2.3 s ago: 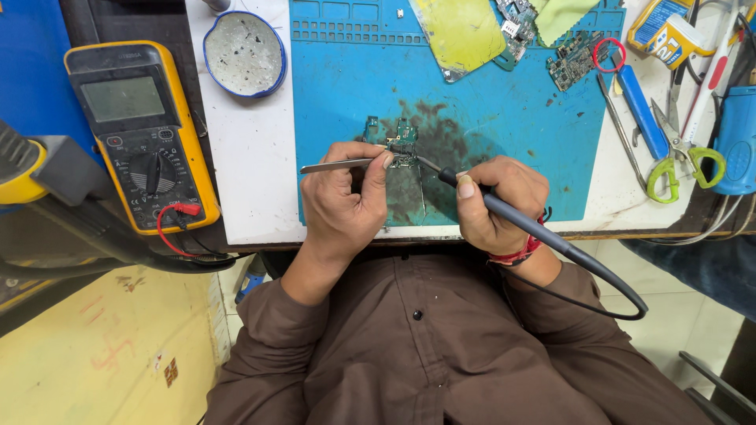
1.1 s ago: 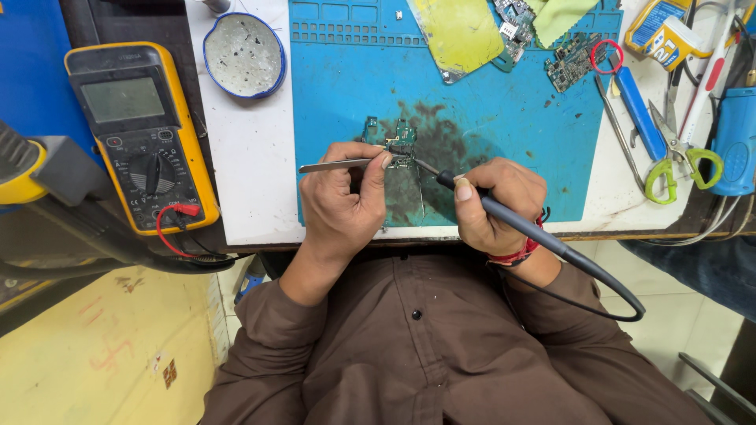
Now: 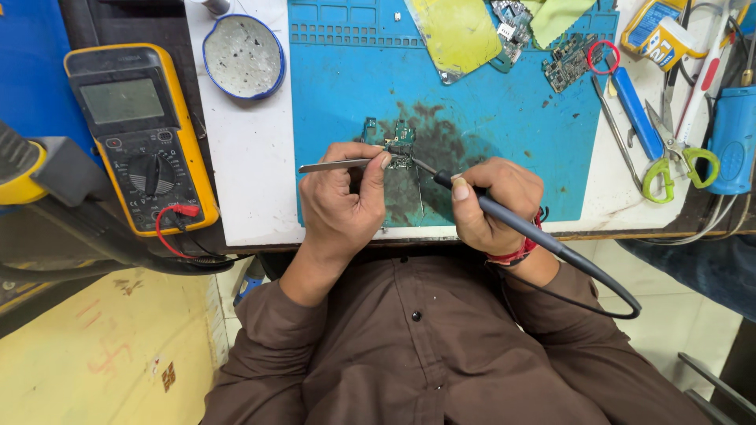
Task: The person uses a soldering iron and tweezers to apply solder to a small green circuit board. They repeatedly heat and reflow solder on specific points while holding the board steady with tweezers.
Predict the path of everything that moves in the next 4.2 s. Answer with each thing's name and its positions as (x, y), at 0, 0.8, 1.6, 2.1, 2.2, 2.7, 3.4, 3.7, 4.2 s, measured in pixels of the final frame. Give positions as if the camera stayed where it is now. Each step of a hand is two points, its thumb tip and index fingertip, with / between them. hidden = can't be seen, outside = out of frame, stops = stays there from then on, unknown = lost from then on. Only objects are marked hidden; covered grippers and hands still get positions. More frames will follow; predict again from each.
soldering iron with dark grey handle: (497, 210) (500, 215) (505, 214) (507, 219) (510, 219) (507, 227) (504, 235) (506, 235) (511, 214)
metal tweezers: (346, 163) (348, 167) (357, 168) (359, 172) (359, 174) (362, 177) (361, 187) (363, 186) (357, 189)
left hand: (386, 153)/(375, 152) (387, 159)/(376, 157) (394, 158)/(384, 157) (395, 163)/(385, 162) (396, 163)/(385, 162) (397, 166)/(388, 166) (398, 177)/(388, 176) (399, 176)/(390, 177) (392, 178)/(382, 177)
right hand: (459, 176)/(468, 184) (460, 180)/(469, 187) (467, 180)/(476, 187) (468, 185)/(477, 192) (469, 186)/(478, 193) (466, 194)/(475, 199) (464, 202)/(473, 206) (466, 201)/(475, 206) (476, 197)/(497, 182)

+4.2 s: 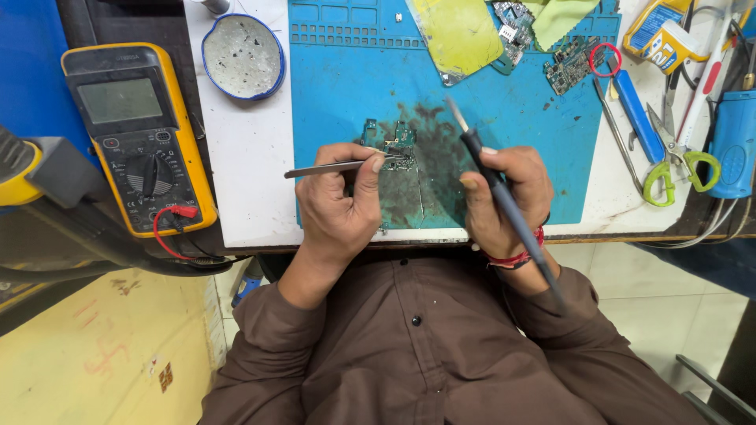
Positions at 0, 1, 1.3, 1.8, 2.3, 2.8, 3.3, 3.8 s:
soldering iron with dark grey handle: (501, 191) (494, 214) (492, 210) (488, 203) (484, 199) (486, 197) (486, 193) (484, 191)
metal tweezers: (341, 165) (347, 164) (346, 159) (342, 153) (338, 150) (337, 149) (337, 145) (335, 142)
left hand: (378, 154)/(367, 153) (383, 154)/(375, 156) (382, 150)/(373, 153) (378, 144)/(370, 147) (375, 140)/(366, 143) (374, 138)/(365, 141) (373, 134)/(365, 137) (372, 132)/(363, 135)
right hand: (464, 174)/(486, 158) (456, 188)/(466, 188) unknown

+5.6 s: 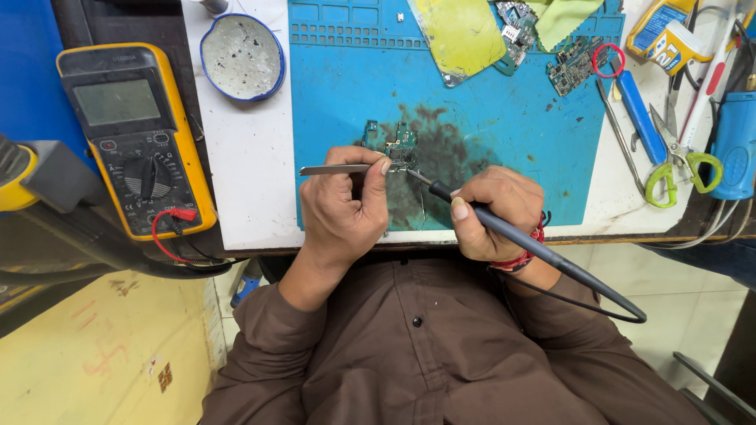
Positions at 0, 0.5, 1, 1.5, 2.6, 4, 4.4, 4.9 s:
soldering iron with dark grey handle: hidden (495, 226) (486, 228) (502, 206) (509, 232) (499, 239) (496, 240) (497, 248)
metal tweezers: (348, 169) (349, 172) (330, 241) (360, 235) (362, 197) (359, 204) (357, 205) (357, 215)
small green circuit board with long narrow strip: (398, 152) (398, 152) (398, 152) (410, 191) (407, 220) stops
left hand: (386, 158)/(378, 161) (385, 161)/(377, 163) (351, 231)/(344, 218) (384, 235)/(385, 222) (397, 186)/(388, 178) (394, 190)/(384, 186) (393, 193)/(383, 188) (391, 203)/(381, 198)

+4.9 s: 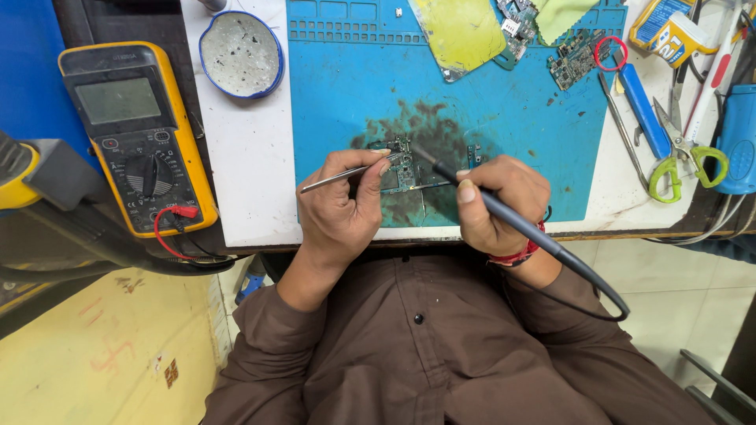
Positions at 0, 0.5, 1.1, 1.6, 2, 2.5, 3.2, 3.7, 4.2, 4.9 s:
soldering iron with dark grey handle: (496, 207) (507, 234) (486, 219) (482, 220) (480, 217) (481, 217) (481, 220) (480, 222) stops
metal tweezers: (350, 172) (346, 179) (351, 184) (353, 183) (351, 183) (351, 181) (349, 182) (346, 184) stops
left hand: (385, 160)/(374, 154) (382, 168)/(370, 157) (384, 171)/(375, 162) (385, 170)/(377, 162) (384, 167)/(375, 161) (384, 168)/(375, 161) (382, 168)/(373, 161) (379, 169)/(370, 162) (378, 172)/(369, 165) (374, 173)/(365, 166)
right hand: (465, 178)/(471, 176) (472, 199)/(472, 190) (449, 185)/(459, 181) (443, 184)/(456, 187) (441, 182)/(455, 183) (442, 182)/(455, 183) (442, 183)/(456, 186) (439, 185)/(453, 188) stops

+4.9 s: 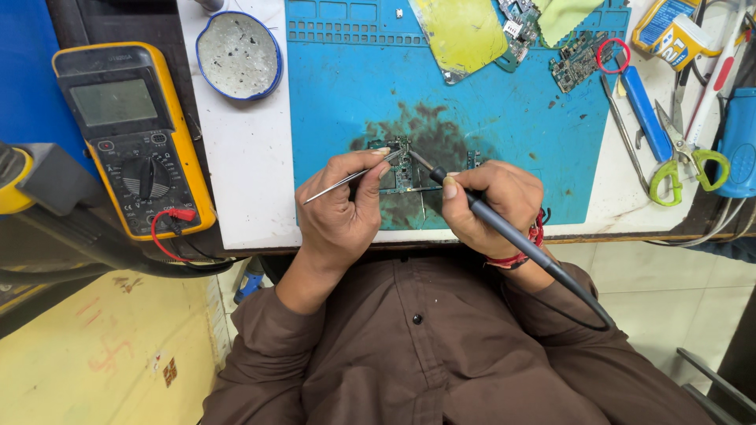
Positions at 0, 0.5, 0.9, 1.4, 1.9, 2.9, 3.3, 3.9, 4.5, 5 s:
soldering iron with dark grey handle: (489, 216) (486, 216) (483, 216) (482, 215) (481, 222) (427, 205) (473, 195) (487, 235) stops
metal tweezers: (352, 177) (351, 177) (349, 177) (348, 178) (348, 182) (337, 190) (343, 189) (346, 191) stops
left hand: (385, 163)/(376, 155) (384, 163)/(375, 155) (383, 163)/(374, 155) (381, 165)/(372, 157) (382, 170)/(373, 163) (370, 178)/(359, 168) (374, 178)/(366, 170) (379, 178)/(370, 172) (379, 180)/(370, 174) (378, 185)/(369, 181)
right hand: (449, 178)/(463, 183) (447, 178)/(461, 181) (444, 178)/(458, 181) (441, 179)/(456, 180) (442, 183)/(455, 184) (393, 210)/(402, 155) (438, 182)/(469, 147) (442, 204)/(455, 201) stops

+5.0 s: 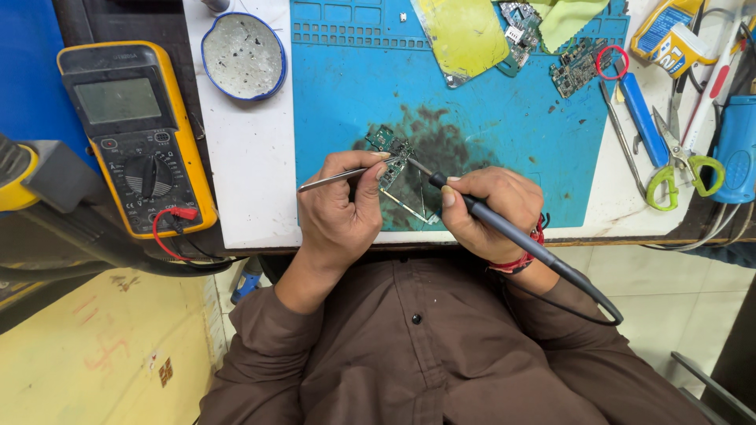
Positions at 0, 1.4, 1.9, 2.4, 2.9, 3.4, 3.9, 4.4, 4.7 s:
soldering iron with dark grey handle: (490, 216) (487, 227) (487, 228) (488, 227) (508, 214) (513, 211) (577, 155) (484, 212) (481, 211)
small green circuit board with long narrow strip: (393, 163) (393, 163) (393, 163) (393, 163) (393, 163) (395, 142) stops
right hand: (446, 186)/(457, 183) (446, 196)/(459, 195) (445, 196)/(458, 195) (446, 194)/(459, 193) (471, 180)/(483, 169) (468, 176)/(478, 168) (524, 135)/(526, 124) (444, 180)/(456, 172) (440, 180)/(452, 172)

